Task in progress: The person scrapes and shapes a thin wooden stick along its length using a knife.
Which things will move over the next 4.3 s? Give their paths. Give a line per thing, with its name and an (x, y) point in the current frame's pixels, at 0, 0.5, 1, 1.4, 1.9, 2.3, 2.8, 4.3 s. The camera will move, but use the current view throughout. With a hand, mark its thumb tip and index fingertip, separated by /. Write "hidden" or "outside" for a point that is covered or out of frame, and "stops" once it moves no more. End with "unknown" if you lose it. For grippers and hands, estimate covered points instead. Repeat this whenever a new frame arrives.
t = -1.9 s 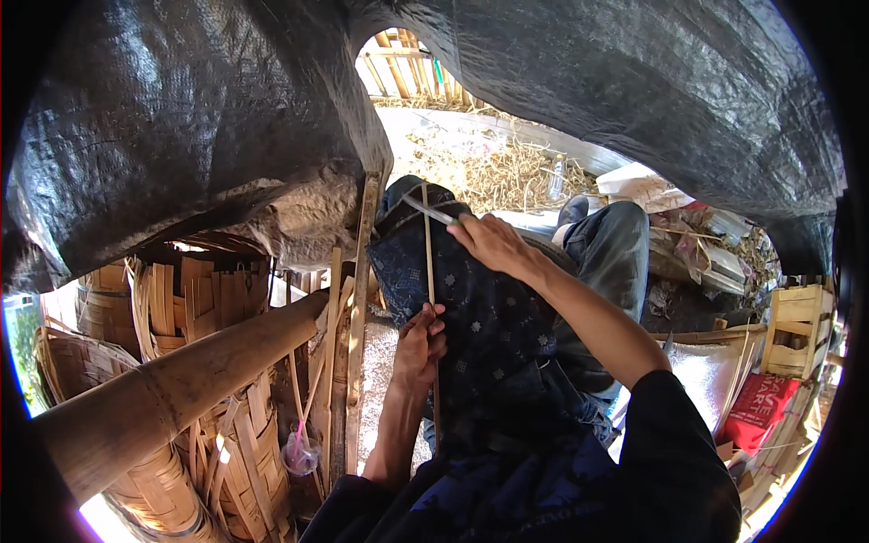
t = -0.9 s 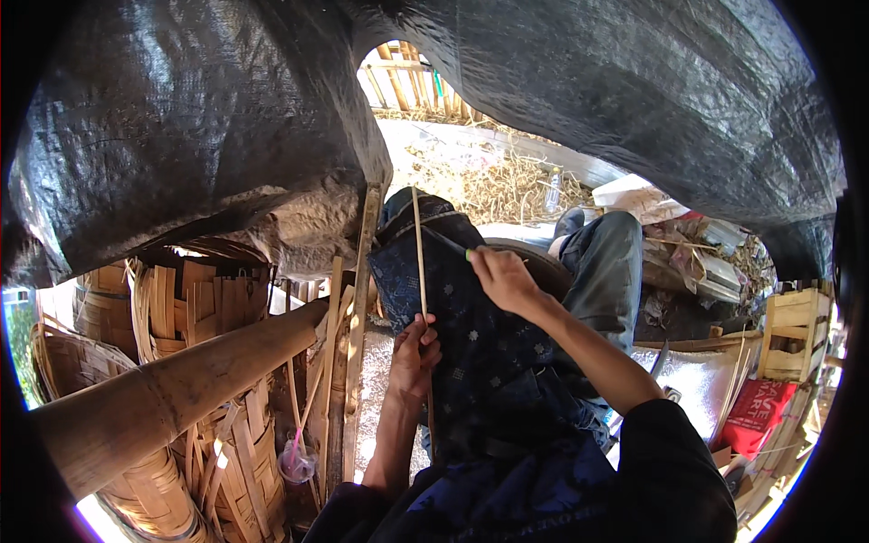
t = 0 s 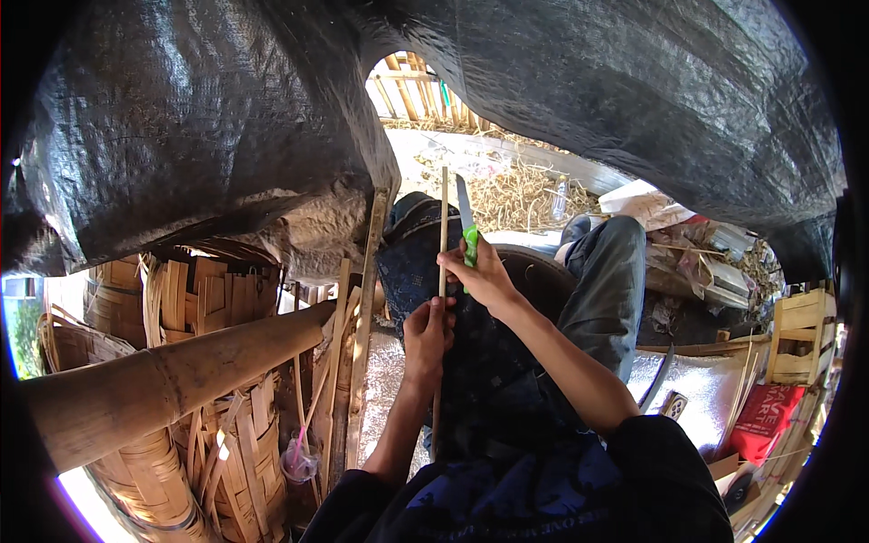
knife with green handle: (468, 228) (467, 252) (460, 301) (456, 258) (468, 307) (458, 304) (463, 280) (453, 292)
left hand: (437, 298)/(452, 301) (433, 313)/(452, 326) (437, 315)/(456, 331) (442, 317)/(460, 332) (440, 318)/(459, 333) (436, 317)/(453, 332) (439, 317)/(455, 331) (435, 321)/(442, 336)
right hand: (443, 253)/(459, 252) (469, 262)/(479, 251) (470, 310)/(493, 304) (468, 274)/(485, 272) (476, 316)/(498, 314) (464, 315)/(490, 312) (470, 293)/(487, 290) (461, 295)/(483, 296)

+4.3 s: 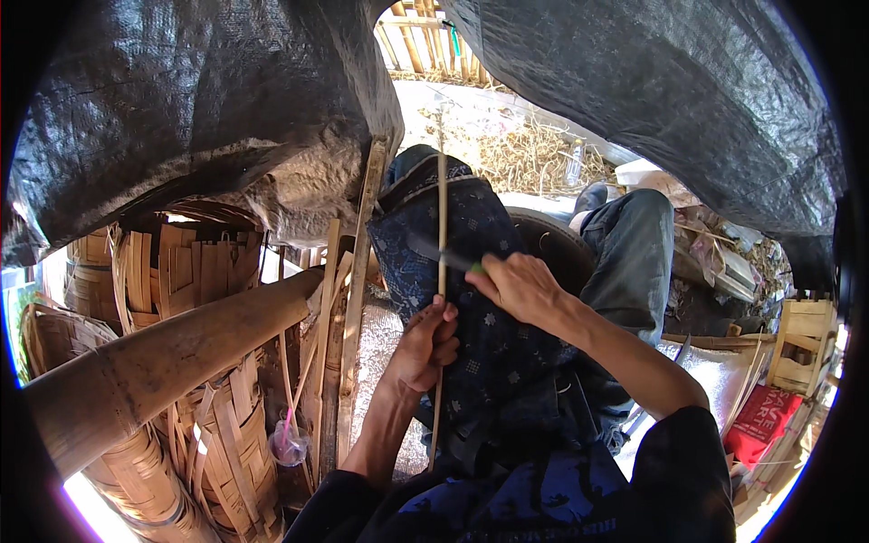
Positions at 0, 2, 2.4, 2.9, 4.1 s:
knife with green handle: (463, 263) (465, 264) (458, 222) (467, 235) (463, 214)
right hand: (472, 268)/(497, 270) (470, 279)/(497, 281) (466, 233)/(493, 241) (484, 245)/(498, 249) (473, 225)/(489, 231)

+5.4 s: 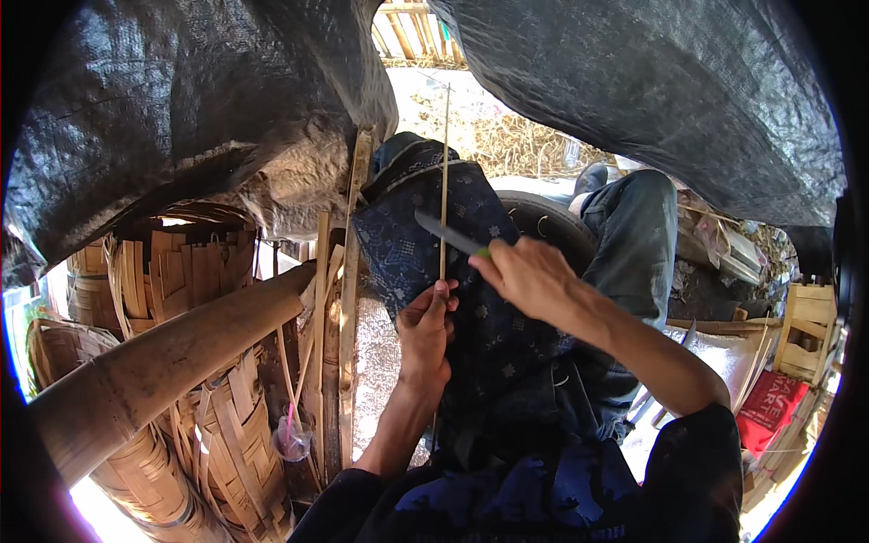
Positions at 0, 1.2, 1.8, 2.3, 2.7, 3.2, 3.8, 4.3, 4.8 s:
thin bamboo stick: (443, 265) (437, 264) (433, 265) (434, 269) (439, 266) (432, 269) (430, 270) stops
knife with green handle: (470, 246) (457, 202) (462, 254) (458, 243) (467, 234) (462, 264) (464, 260) (452, 253) (452, 212)
left hand: (439, 282)/(454, 285) (432, 282)/(456, 291) (427, 285)/(450, 298) (431, 289)/(452, 301) (430, 289)/(450, 299) (431, 292)/(448, 305) (422, 294)/(439, 305) unknown
right hand: (476, 258)/(506, 264) (468, 216)/(490, 217) (471, 268)/(501, 270) (464, 245)/(495, 255) (482, 249)/(500, 250) (474, 268)/(504, 270) (477, 273)/(501, 265) (462, 267)/(487, 262) (465, 233)/(481, 229)

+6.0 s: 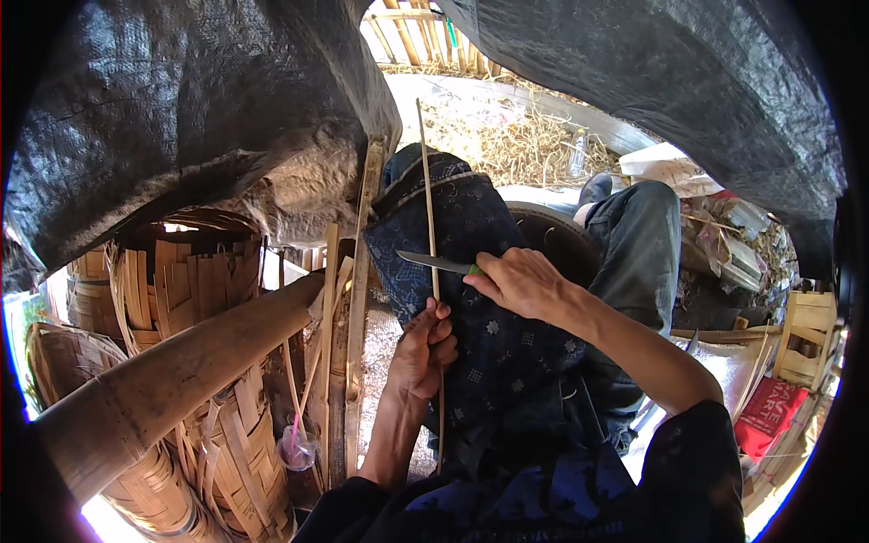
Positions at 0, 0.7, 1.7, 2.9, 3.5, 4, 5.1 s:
thin bamboo stick: (436, 281) (438, 278) (434, 279) (441, 280) (439, 279) (438, 279) (450, 267)
knife with green handle: (458, 267) (472, 269) (455, 264) (458, 222) (446, 173) (458, 266) (473, 274)
left hand: (431, 301)/(444, 313) (433, 300)/(444, 311) (433, 299)/(447, 312) (435, 304)/(448, 318) (434, 306)/(446, 317) (437, 303)/(448, 318) (450, 297)/(450, 291)
right hand: (469, 281)/(495, 276) (482, 275)/(502, 276) (459, 277)/(487, 276) (468, 234)/(483, 238) (458, 189)/(464, 188) (472, 272)/(493, 269) (484, 286)/(513, 287)

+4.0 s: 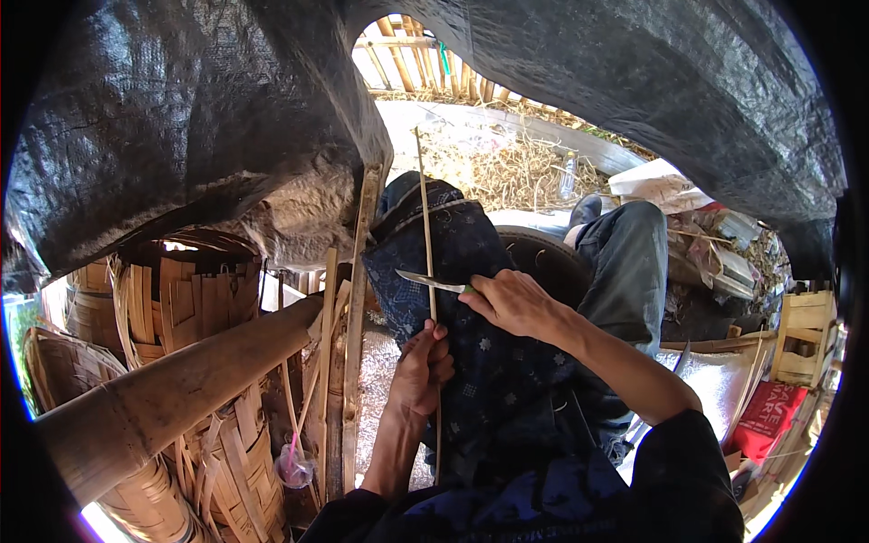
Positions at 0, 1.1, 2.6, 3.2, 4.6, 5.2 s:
thin bamboo stick: (433, 300) (444, 289) (447, 290) (448, 290) (436, 290) (439, 291)
knife with green handle: (452, 288) (466, 295) (445, 253) (466, 230) (432, 258) (457, 269)
left hand: (432, 323)/(442, 337) (444, 317)/(444, 311) stops
right hand: (466, 293)/(486, 290) (477, 306)/(505, 307) (451, 271)/(477, 270) (468, 242)/(490, 246) (441, 271)/(468, 270) (459, 280)/(486, 281)

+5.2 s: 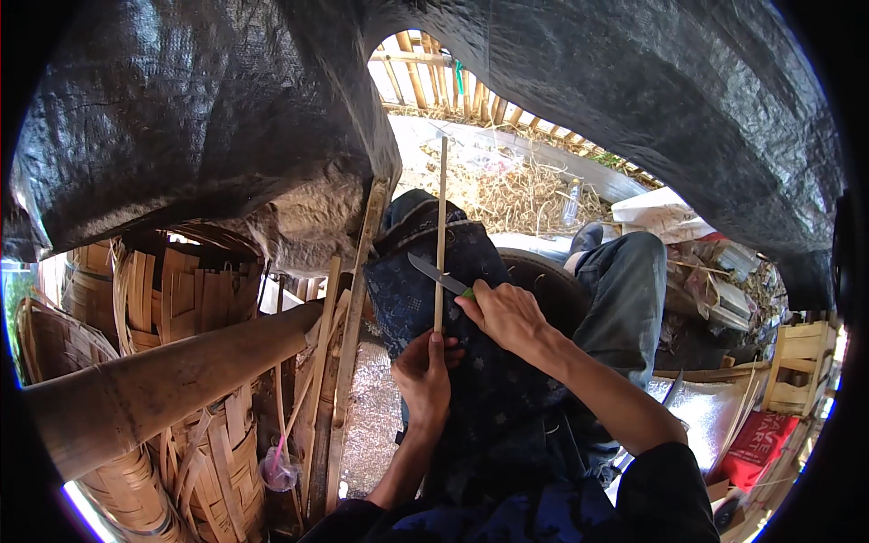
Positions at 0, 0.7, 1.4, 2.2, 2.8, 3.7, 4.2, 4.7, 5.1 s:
knife with green handle: (458, 286) (472, 312) (460, 245) (461, 307) (463, 294) (451, 232) (462, 238) (464, 308) (458, 256)
right hand: (460, 296)/(485, 300) (481, 323)/(503, 324) (464, 259)/(487, 268) (469, 311)/(491, 312) (467, 306)/(490, 310) (456, 252)/(477, 253) (462, 251)/(487, 260) (474, 310)/(495, 309) (464, 267)/(484, 267)

